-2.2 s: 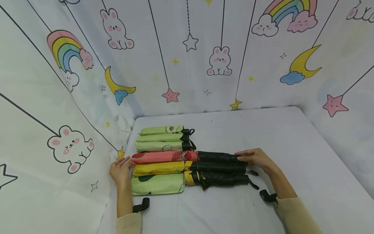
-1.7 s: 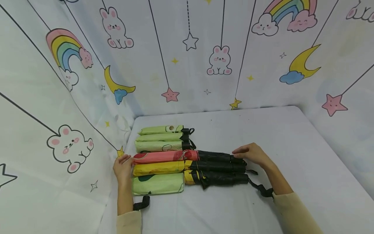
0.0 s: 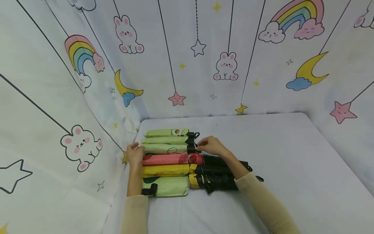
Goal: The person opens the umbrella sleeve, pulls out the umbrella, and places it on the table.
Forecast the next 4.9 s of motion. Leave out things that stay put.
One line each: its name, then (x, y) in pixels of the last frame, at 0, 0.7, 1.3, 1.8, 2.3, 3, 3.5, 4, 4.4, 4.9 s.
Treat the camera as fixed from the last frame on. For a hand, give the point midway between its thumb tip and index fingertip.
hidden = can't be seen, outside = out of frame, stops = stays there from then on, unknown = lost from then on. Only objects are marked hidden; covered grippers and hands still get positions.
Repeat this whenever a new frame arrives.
right hand: (198, 147) (193, 150) (193, 148) (193, 146) (189, 142) (192, 141) (195, 141) (197, 141) (199, 141) (203, 142)

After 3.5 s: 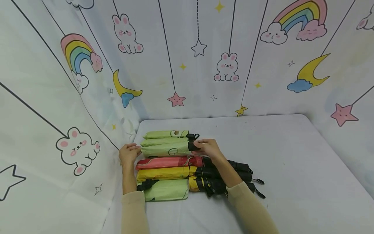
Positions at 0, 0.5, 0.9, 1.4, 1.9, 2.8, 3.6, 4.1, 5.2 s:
black and green folded umbrella: (192, 146) (193, 147) (193, 147) (194, 147) (196, 147) (202, 148) (210, 149) (215, 149) (222, 153)
right hand: (195, 143) (197, 143) (199, 143) (203, 143) (210, 143) (220, 143) (232, 144) (237, 145) (244, 150)

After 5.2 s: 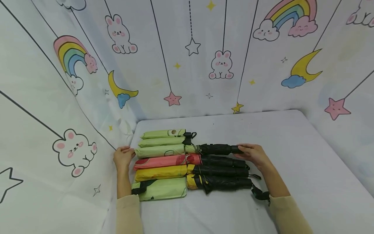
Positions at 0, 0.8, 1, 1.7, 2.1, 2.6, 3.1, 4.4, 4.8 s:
black and green folded umbrella: (214, 149) (206, 152) stops
left hand: (131, 148) (135, 145) (136, 144) (138, 140) (138, 140) (139, 142) (139, 143) stops
right hand: (240, 147) (236, 145) (228, 142) (199, 139) (192, 138) (190, 143) (191, 144) (187, 136) (187, 134)

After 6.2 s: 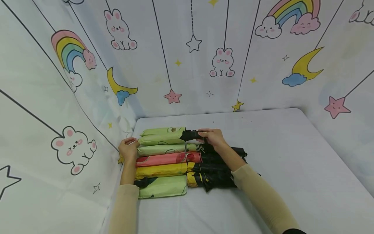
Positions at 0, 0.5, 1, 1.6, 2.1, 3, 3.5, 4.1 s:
black and red folded umbrella: (191, 135) (194, 135) (194, 135) (197, 137) (197, 137) (207, 137) (210, 138) (213, 138)
right hand: (200, 132) (205, 131) (209, 131) (213, 131) (216, 132) (228, 132) (234, 133) (239, 134)

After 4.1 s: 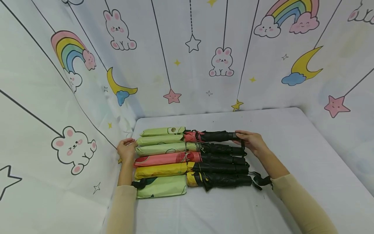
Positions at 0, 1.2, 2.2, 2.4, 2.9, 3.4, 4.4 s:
black and yellow folded umbrella: hidden (188, 132) (188, 132) (188, 132) (187, 132) (187, 133) (184, 124)
left hand: (135, 141) (136, 136) (141, 129) (142, 130) (143, 130) (141, 132) (139, 135)
right hand: (238, 133) (232, 132) (196, 130) (193, 130) (190, 132) (191, 136) (184, 125)

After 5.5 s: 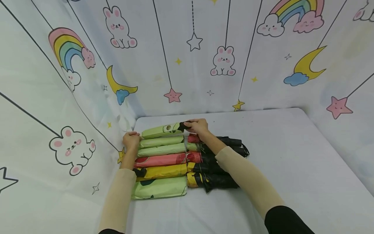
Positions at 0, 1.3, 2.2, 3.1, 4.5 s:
black and yellow folded umbrella: (185, 125) (189, 124) (193, 125) (198, 125) (215, 129)
right hand: (187, 121) (196, 119) (205, 119) (217, 120) (237, 125)

